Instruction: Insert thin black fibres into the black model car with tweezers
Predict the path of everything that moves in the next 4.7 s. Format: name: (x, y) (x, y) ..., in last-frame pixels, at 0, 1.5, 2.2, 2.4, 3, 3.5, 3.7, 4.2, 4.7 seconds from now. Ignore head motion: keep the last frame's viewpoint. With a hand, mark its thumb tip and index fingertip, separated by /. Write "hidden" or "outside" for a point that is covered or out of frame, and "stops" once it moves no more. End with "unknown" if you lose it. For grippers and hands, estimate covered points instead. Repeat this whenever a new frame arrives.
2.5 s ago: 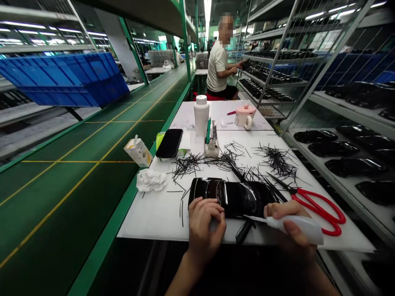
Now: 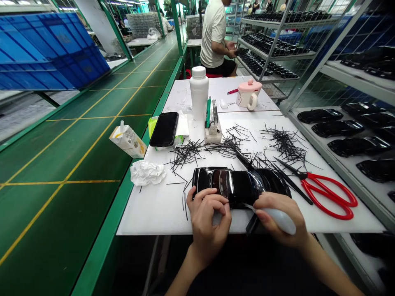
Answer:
small translucent glue bottle: (278, 220) (331, 160) stops
black tweezers: (296, 187) (280, 172) (331, 194) (356, 188) (328, 208) (315, 204) (318, 204) (301, 204) (302, 210)
right hand: (257, 209)/(257, 215) (295, 181)/(289, 174) (332, 185)/(309, 160) (367, 213)/(316, 189) (293, 208)/(288, 201) (283, 204)/(279, 201) (283, 205)/(279, 205) (272, 208)/(273, 211) (270, 211)/(272, 214)

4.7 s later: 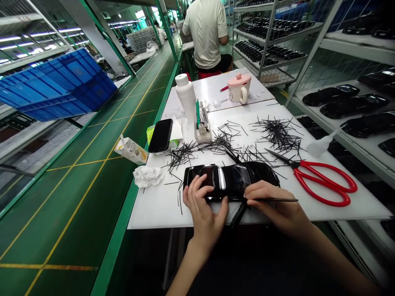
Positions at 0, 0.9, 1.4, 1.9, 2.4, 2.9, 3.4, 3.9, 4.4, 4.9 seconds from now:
black tweezers: (270, 200) (254, 201) (257, 202) (271, 197) (291, 174) (281, 188) stops
red-handled scissors: (312, 174) (312, 174) (312, 174) (312, 174) (312, 174) (305, 174) (307, 195) (277, 216) (273, 215) (273, 216)
left hand: (221, 196)/(213, 191) (221, 196)/(215, 191) (221, 196)/(215, 192) (224, 203)/(231, 201) (222, 200)/(223, 199) (223, 196)/(221, 198) (221, 194)/(221, 195) stops
right hand: (250, 203)/(249, 205) (242, 202)/(239, 202) (244, 202)/(240, 201) (253, 197)/(251, 200) (282, 180)/(288, 183) (308, 183)/(304, 169) (309, 206)/(309, 171) (278, 220)/(269, 195) stops

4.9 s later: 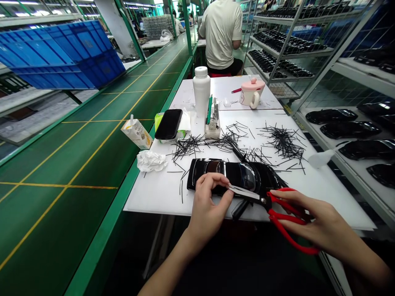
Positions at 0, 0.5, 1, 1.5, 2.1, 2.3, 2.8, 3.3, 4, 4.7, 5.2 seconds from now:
black tweezers: (285, 183) (285, 183) (285, 183) (298, 174) (305, 191) (298, 190) (290, 187) (278, 192) (277, 193) (276, 200) (271, 199)
red-handled scissors: (279, 210) (289, 208) (311, 180) (315, 184) stops
left hand: (228, 189)/(228, 185) (230, 190)/(227, 187) (229, 188)/(226, 187) (228, 190)/(228, 190) (231, 190)/(230, 192) (231, 190)/(231, 192) (229, 191)/(229, 192) (227, 187)/(221, 178) stops
right hand: (277, 218)/(270, 195) (287, 215)/(281, 193) (313, 185)/(312, 176) (294, 183)/(290, 170) (261, 191)/(261, 189) (258, 191)/(257, 189) (256, 190)/(255, 187) (252, 198)/(253, 200) (252, 197)/(251, 199) (250, 197)/(248, 199) (248, 197)/(246, 198)

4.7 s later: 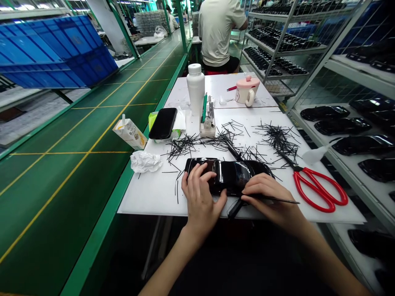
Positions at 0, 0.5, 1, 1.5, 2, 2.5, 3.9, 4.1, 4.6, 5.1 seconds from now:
black model car: (229, 177) (229, 176) (228, 176) (227, 175) (226, 176) (225, 176) (224, 182) (222, 182) (222, 182) (223, 179)
black tweezers: (270, 199) (266, 198) (266, 198) (254, 189) (267, 190) (259, 195) (269, 163) stops
thin metal pick: hidden hidden hidden hidden hidden hidden hidden (203, 113) (215, 95) (265, 157)
left hand: (221, 187)/(216, 178) (221, 188)/(215, 179) (221, 188)/(215, 179) (220, 188)/(216, 179) (222, 188)/(216, 179) (221, 189)/(216, 179) (213, 190)/(213, 180) (211, 191)/(212, 182) (209, 193)/(212, 182) (213, 191)/(215, 179)
right hand: (245, 196)/(243, 198) (243, 196)/(240, 198) (243, 194)/(240, 197) (236, 189)/(237, 195) (243, 191)/(243, 195) (240, 194)/(240, 198) (242, 145)/(249, 146) (203, 116)/(206, 113) (210, 83)/(218, 94) (271, 145)/(276, 159)

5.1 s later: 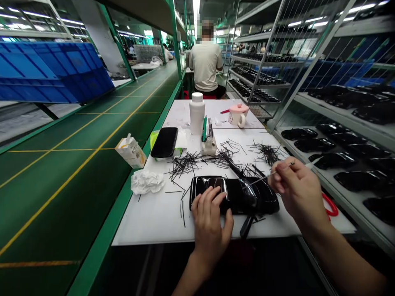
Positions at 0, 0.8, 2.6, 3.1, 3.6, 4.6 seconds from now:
black model car: (234, 196) (235, 195) hidden hidden (232, 195) (227, 200)
black tweezers: (262, 175) (262, 175) (262, 175) (262, 175) (262, 175) (301, 178)
thin metal pick: (273, 173) (263, 205) hidden hidden hidden hidden
right hand: (278, 163)/(283, 174) (256, 203)/(260, 210) unknown

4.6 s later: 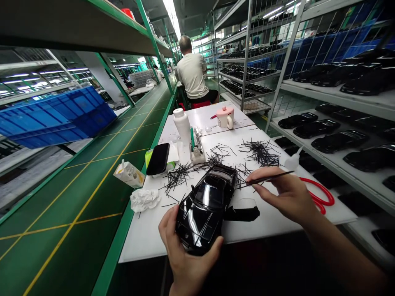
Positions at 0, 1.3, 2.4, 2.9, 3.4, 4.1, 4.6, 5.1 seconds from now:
black model car: (206, 209) (213, 200) (215, 202) (213, 198) (209, 197) stops
black tweezers: (267, 178) (249, 193) (269, 174) (270, 185) stops
left hand: (214, 231)/(174, 206) (209, 233)/(188, 207) (222, 196)/(226, 201) (222, 191)/(228, 177) (222, 184)/(219, 167) (228, 191)/(227, 171) (230, 195)/(233, 179) (231, 197)/(235, 182)
right hand: (254, 187)/(253, 181) (244, 201)/(240, 197) (266, 175)/(268, 180) (236, 164)/(239, 163) (237, 162)/(240, 163) (243, 184)/(244, 184) (236, 194)/(236, 197) (236, 194)/(236, 198)

